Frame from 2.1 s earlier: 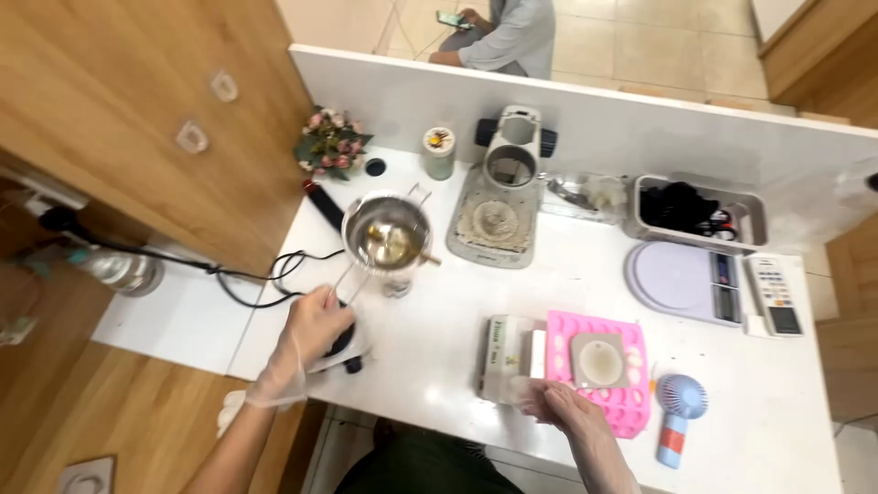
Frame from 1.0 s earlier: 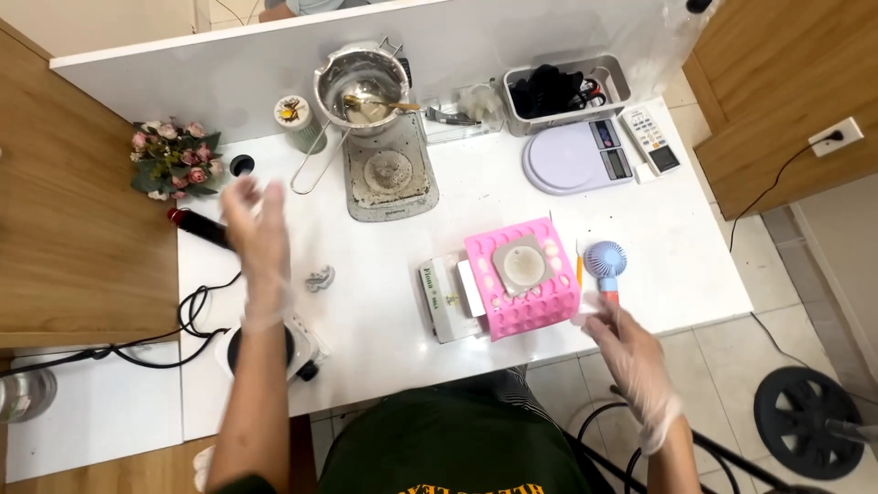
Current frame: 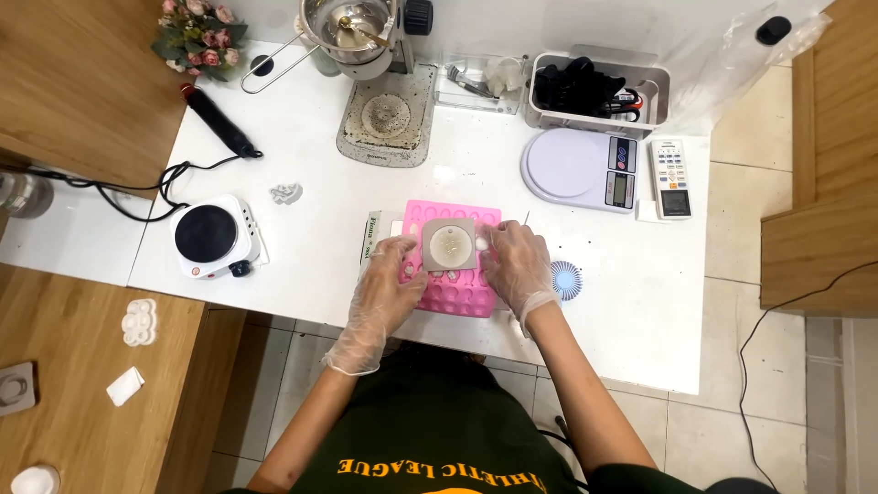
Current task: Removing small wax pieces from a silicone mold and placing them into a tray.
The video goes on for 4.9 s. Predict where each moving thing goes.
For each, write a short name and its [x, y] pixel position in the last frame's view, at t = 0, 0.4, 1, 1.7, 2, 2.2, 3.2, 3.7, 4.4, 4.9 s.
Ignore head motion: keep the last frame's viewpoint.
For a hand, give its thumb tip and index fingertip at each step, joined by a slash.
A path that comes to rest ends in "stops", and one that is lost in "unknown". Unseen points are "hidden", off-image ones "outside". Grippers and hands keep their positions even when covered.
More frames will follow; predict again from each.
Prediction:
pink silicone mold: [451, 258] [435, 268] [404, 285] [425, 282] stops
small gray square tray: [450, 244] [443, 255] [441, 264] stops
white oval wax piece: [483, 243] [480, 250] [459, 262] [434, 276] [431, 275] [433, 275] stops
left hand: [424, 274]/[412, 241] [422, 268]/[412, 241] [525, 373]/[517, 396] [400, 298]/[396, 306] [402, 296]/[397, 293] [400, 291]/[398, 283] [532, 422]/[544, 359] [571, 421]/[573, 408] [481, 405]/[485, 401] [390, 323]/[390, 317]
right hand: [488, 259]/[484, 231] [480, 258]/[482, 247] [550, 247]/[540, 229] [441, 297]/[444, 269] [444, 301]/[440, 270] [446, 302]/[438, 275] [600, 270]/[566, 234] [615, 273]/[551, 235] [469, 313]/[471, 304] [431, 306]/[442, 300]

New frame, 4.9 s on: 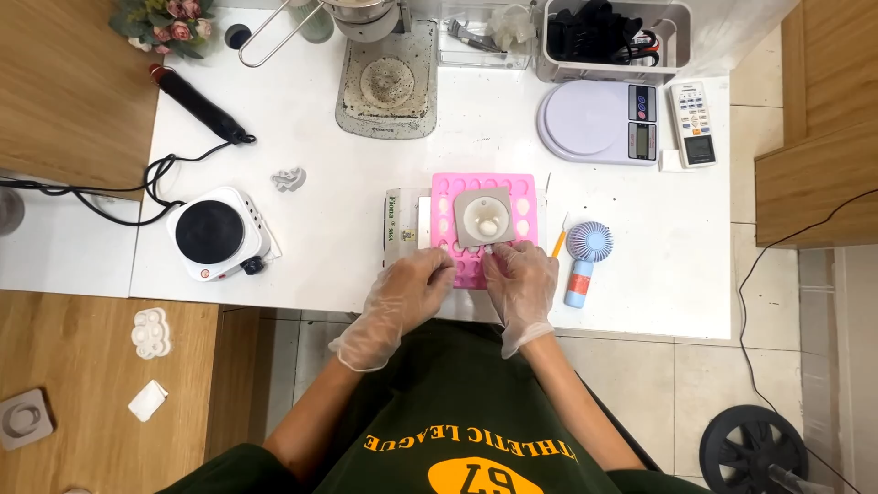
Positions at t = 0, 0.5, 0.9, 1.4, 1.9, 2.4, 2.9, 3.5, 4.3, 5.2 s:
small white wax piece: hidden [482, 250] [492, 247] [486, 236] [476, 214] [482, 217] stops
left hand: [451, 273]/[448, 267] [472, 259]/[476, 246] [483, 250]/[485, 236] [481, 235]/[482, 228] [480, 224]/[479, 207] [473, 223]/[476, 206] [472, 226]/[471, 217] [475, 227]/[473, 215] [440, 256]/[430, 237] [449, 252]/[444, 232]
right hand: [486, 257]/[495, 251] [488, 255]/[500, 250] [493, 257]/[495, 252] [492, 242]/[496, 244] [512, 231]/[515, 232] [530, 241]/[531, 244] [527, 243]/[529, 244] [546, 238]/[549, 233] [525, 256]/[528, 240] [545, 263]/[535, 252]

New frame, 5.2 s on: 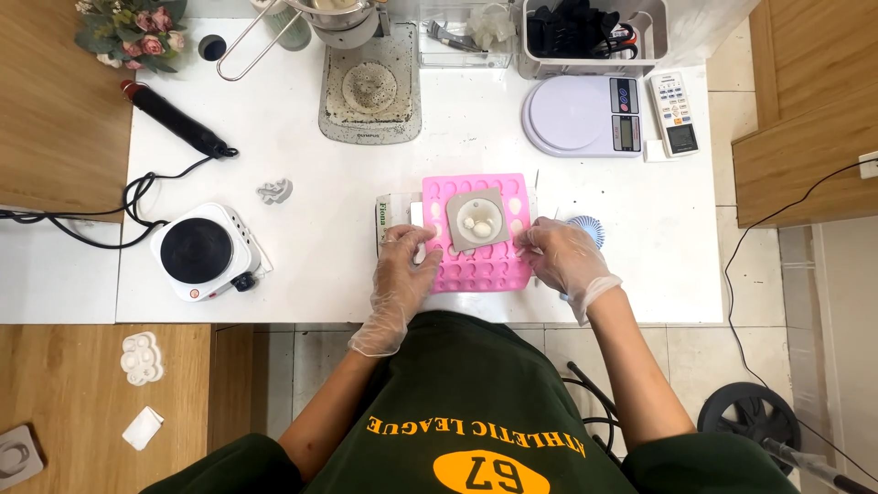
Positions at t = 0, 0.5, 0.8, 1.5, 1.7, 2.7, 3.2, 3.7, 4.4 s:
small white wax piece: [519, 240] [515, 242] [488, 220] [477, 218] [477, 219] [481, 219] [481, 219] [483, 219] hidden
small white wax piece: hidden hidden hidden hidden hidden hidden hidden [443, 254] [460, 242]
left hand: [439, 255]/[432, 235] [442, 254]/[435, 234] [442, 254]/[436, 235] [443, 255]/[435, 235] [442, 256]/[434, 238] [438, 253]/[435, 237] [439, 256]/[432, 232] [435, 271]/[423, 268] [437, 267]/[454, 265]
right hand: [533, 258]/[523, 249] [517, 244]/[537, 244] [492, 223]/[508, 223] [489, 213]/[501, 211] [498, 214]/[486, 215] [520, 242]/[521, 221] [520, 246]/[531, 222] [479, 254]/[477, 239] [467, 247]/[466, 241]

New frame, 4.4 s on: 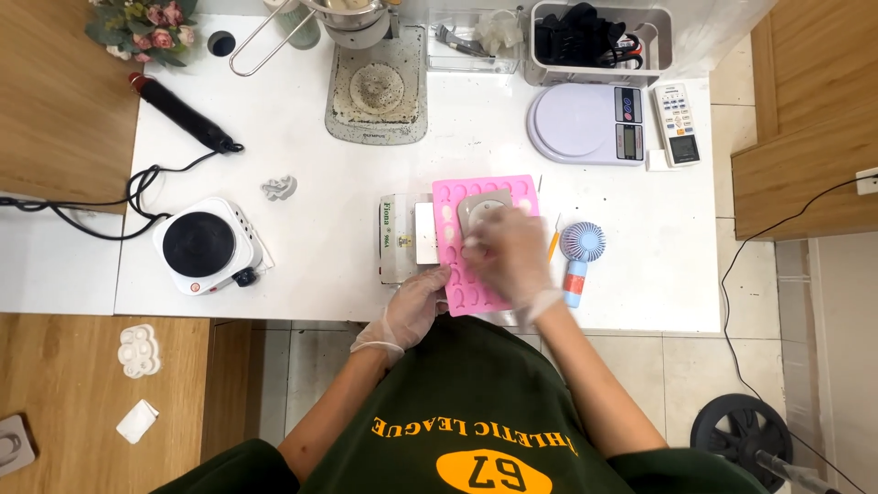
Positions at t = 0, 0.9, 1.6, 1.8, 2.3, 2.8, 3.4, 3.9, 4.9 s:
small white wax piece: [469, 243] [504, 223] [506, 223] [504, 221] hidden hidden hidden [507, 219] [506, 220]
small white wax piece: hidden hidden hidden hidden hidden hidden [481, 227] [503, 206] [504, 210]
right hand: [476, 248]/[476, 243] [506, 229]/[511, 219] [517, 250]/[510, 244] [472, 270]/[466, 255] [469, 256]/[477, 252] [470, 266]/[478, 252] [485, 253]/[484, 244] [505, 206]/[510, 206] [506, 207]/[515, 198]

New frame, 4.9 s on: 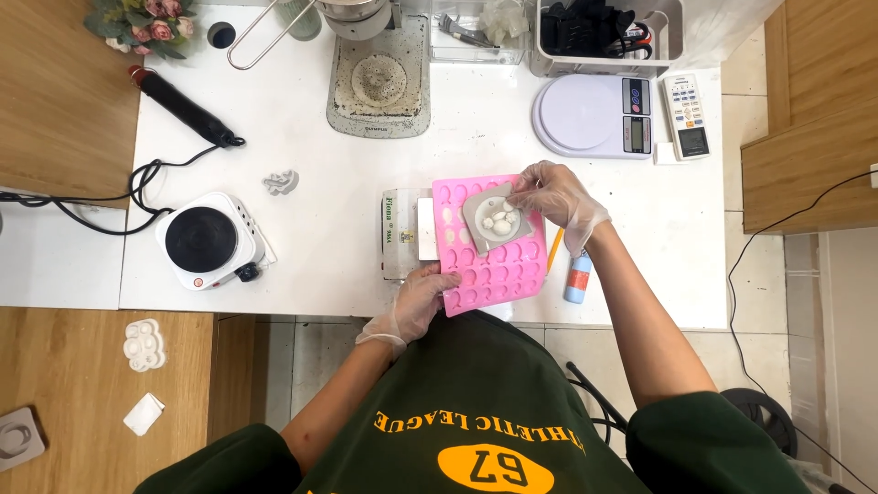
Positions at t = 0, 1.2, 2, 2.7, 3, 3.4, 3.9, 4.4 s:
small white wax piece: hidden hidden hidden [517, 240] [495, 217] stops
left hand: [455, 279]/[463, 267] [471, 266]/[488, 259] [479, 279]/[487, 269] stops
right hand: [510, 203]/[519, 194] [530, 254]/[532, 228] [492, 281]/[505, 261] [515, 249]/[519, 233] [502, 224]/[492, 209] [515, 225]/[497, 213] [498, 219]/[500, 213] [498, 220]/[503, 217]

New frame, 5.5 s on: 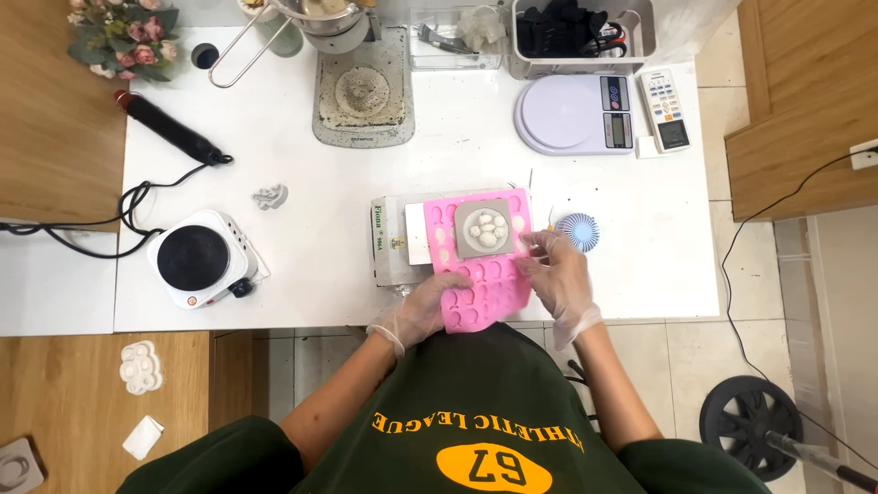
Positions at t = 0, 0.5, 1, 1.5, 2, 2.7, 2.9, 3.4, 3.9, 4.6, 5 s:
pink silicone mold: [479, 259] [478, 266] [476, 264] [477, 261] [479, 264] [486, 261] [485, 261] [488, 258] [485, 250] [467, 242] [470, 239]
small white wax piece: hidden [518, 248] [519, 244] [471, 211] [467, 213] [473, 225] [473, 227] hidden hidden hidden hidden
white oval wax piece: [519, 224] [513, 231] [511, 229] hidden hidden hidden hidden hidden [498, 207] [476, 194] [464, 205]
left hand: [471, 279]/[488, 270] [465, 285]/[495, 266] [460, 285]/[471, 276] [453, 274]/[464, 270] [456, 275]/[467, 272] [479, 259]/[484, 256] [480, 257]/[482, 255] [479, 257]/[480, 256] [475, 258]/[473, 255] [449, 242]/[420, 233] [446, 242]/[413, 217]
right hand: [515, 256]/[523, 237] [511, 267]/[519, 242] [520, 251]/[518, 246] [480, 202]/[481, 199] [467, 207]/[466, 200] [473, 222]/[464, 214] [475, 226]/[464, 218] [485, 197]/[478, 182] [509, 212]/[503, 197] [479, 195]/[476, 190] [465, 200]/[464, 194]

